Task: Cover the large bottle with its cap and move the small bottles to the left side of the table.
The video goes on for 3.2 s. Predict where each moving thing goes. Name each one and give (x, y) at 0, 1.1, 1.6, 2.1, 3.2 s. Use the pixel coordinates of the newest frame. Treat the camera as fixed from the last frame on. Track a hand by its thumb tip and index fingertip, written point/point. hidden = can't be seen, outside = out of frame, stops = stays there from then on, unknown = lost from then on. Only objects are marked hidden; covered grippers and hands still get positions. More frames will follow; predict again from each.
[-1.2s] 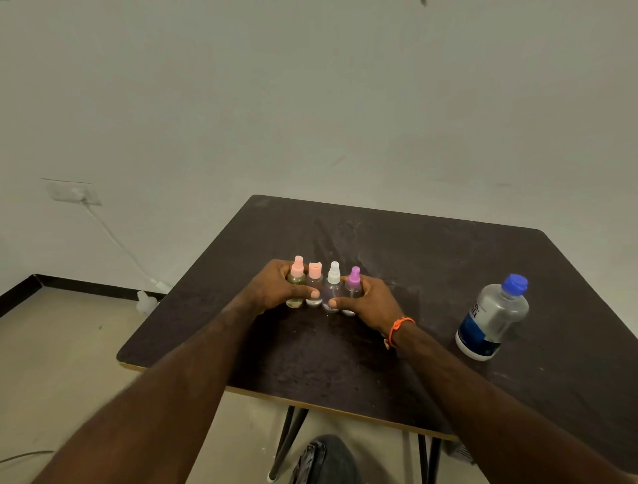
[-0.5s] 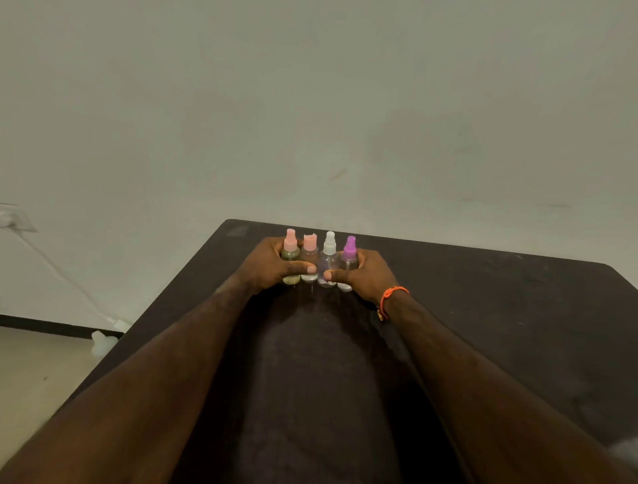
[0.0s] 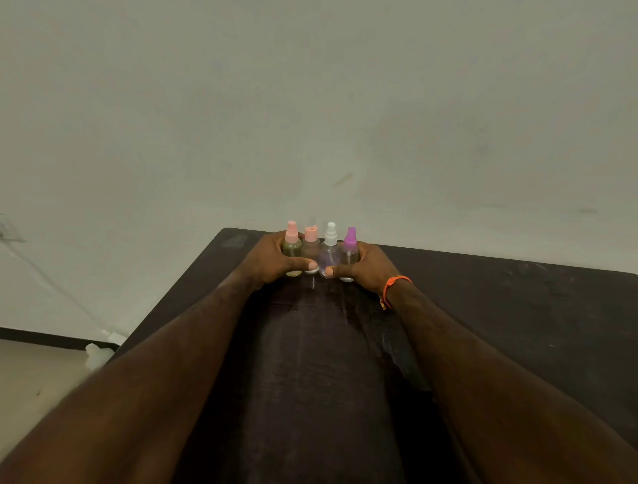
large clear bottle with blue cap: outside outside outside outside (621, 266)
left hand: (316, 269)/(309, 241) outside outside outside (608, 312)/(606, 250)
right hand: (322, 276)/(333, 254) outside outside outside (623, 286)/outside

